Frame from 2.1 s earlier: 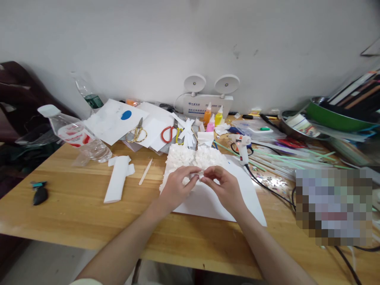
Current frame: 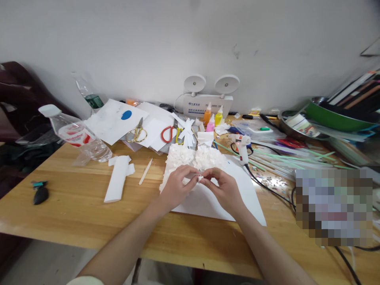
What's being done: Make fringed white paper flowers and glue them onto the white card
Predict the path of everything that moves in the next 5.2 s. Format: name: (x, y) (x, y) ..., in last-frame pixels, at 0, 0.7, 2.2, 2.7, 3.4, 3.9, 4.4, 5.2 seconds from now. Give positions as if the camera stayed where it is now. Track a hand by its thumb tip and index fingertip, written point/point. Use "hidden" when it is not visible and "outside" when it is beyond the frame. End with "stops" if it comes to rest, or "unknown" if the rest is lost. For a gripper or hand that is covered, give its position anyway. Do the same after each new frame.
left hand: (199, 177)/(201, 177) (197, 179)/(205, 171) (196, 175)/(199, 176) (199, 176)/(201, 177) (199, 177)/(205, 177) (199, 178)/(201, 165) (199, 175)/(200, 176) (199, 176)/(202, 176)

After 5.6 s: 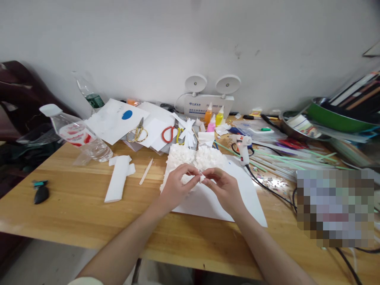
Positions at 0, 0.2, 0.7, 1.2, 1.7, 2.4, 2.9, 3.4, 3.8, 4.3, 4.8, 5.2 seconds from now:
small fringed white paper flower: (202, 177) (203, 176) (204, 176) (204, 176) (204, 176) (204, 176) (203, 175) (204, 176) (203, 174) (194, 169) (195, 169) (192, 165)
white hot glue gun: (244, 147) (244, 147) (244, 147) (244, 147) (244, 147) (244, 147) (244, 147) (244, 147) (244, 147) (243, 145) (252, 151) (241, 164)
left hand: (200, 176)/(200, 176) (201, 177)/(204, 176) (202, 179)/(203, 178) (202, 178)/(203, 176) (202, 178)/(204, 176) (204, 180)/(203, 175) (202, 178)/(202, 172) (203, 179)/(202, 176) (202, 178)/(202, 175) (195, 171)/(194, 169) (193, 171)/(193, 168) (191, 166)/(191, 165)
right hand: (203, 179)/(203, 175) (204, 178)/(204, 174) (205, 178)/(204, 174) (205, 178)/(204, 175) (205, 178)/(203, 174) (206, 178)/(205, 176) (206, 178)/(204, 176) (207, 178)/(207, 178) (205, 179)/(206, 178) (238, 151)/(247, 149) (240, 154)/(241, 158) (230, 171)/(228, 176)

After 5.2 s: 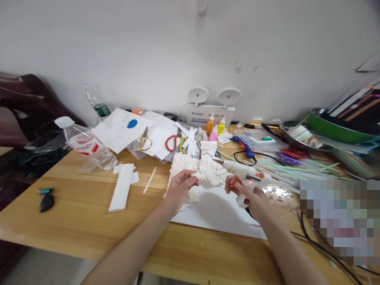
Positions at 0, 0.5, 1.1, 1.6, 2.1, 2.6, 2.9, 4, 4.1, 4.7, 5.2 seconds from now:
white hot glue gun: (245, 176) (238, 182) (237, 184) (239, 183) (239, 184) (239, 184) (239, 184) (239, 184) (239, 184) (239, 186) (241, 181)
left hand: (196, 177)/(195, 175) (198, 179)/(196, 178) (199, 181)/(198, 180) (200, 181)/(198, 179) (201, 183)/(199, 181) (199, 181)/(197, 178) (200, 180)/(197, 178) (200, 182)/(198, 179) (199, 181)/(197, 178) (199, 180)/(196, 178) (192, 177)/(189, 173)
right hand: (234, 182)/(232, 186) (231, 199)/(231, 202) (230, 201)/(231, 202) (231, 200)/(234, 203) (230, 199)/(233, 203) (230, 201)/(233, 203) (230, 202)/(232, 203) (231, 201)/(232, 203) (231, 201)/(232, 204) (230, 202)/(231, 204) (230, 192)/(230, 190)

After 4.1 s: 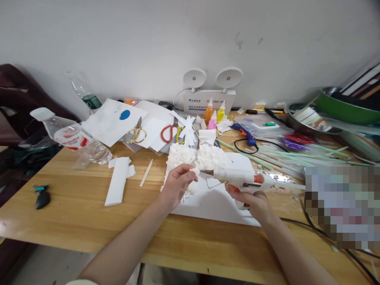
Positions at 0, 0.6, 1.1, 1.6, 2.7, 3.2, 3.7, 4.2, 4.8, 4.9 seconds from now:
small fringed white paper flower: (196, 171) (196, 170) (188, 166) (179, 161) (174, 191) (185, 191) (187, 188) (186, 188) (182, 186) (182, 187)
white hot glue gun: (239, 174) (238, 176) (240, 171) (244, 142) (245, 146) stops
left hand: (195, 173)/(193, 169) (194, 172)/(192, 170) (187, 169)/(184, 164) (180, 164)/(179, 163) (175, 193)/(177, 194) (182, 189)/(180, 190) (183, 188)/(181, 188) (184, 190)/(183, 187) (181, 186)/(183, 187) (181, 187)/(183, 188)
right hand: (230, 192)/(231, 194) (228, 193)/(230, 194) (229, 182)/(229, 180) (235, 145)/(237, 147) (253, 157)/(263, 150) (261, 161)/(268, 151) stops

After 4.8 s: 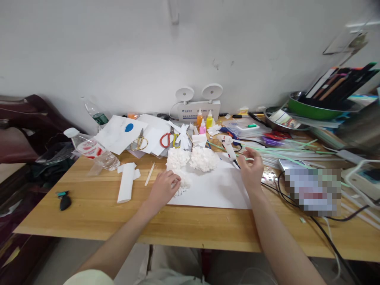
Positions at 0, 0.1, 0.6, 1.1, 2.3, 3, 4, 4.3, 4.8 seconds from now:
right hand: (241, 156)/(246, 148) (241, 155)/(245, 148) (186, 189)/(186, 187) (184, 184)/(183, 185) (186, 184)/(185, 181) (227, 191)/(225, 188) (231, 195)/(229, 192) stops

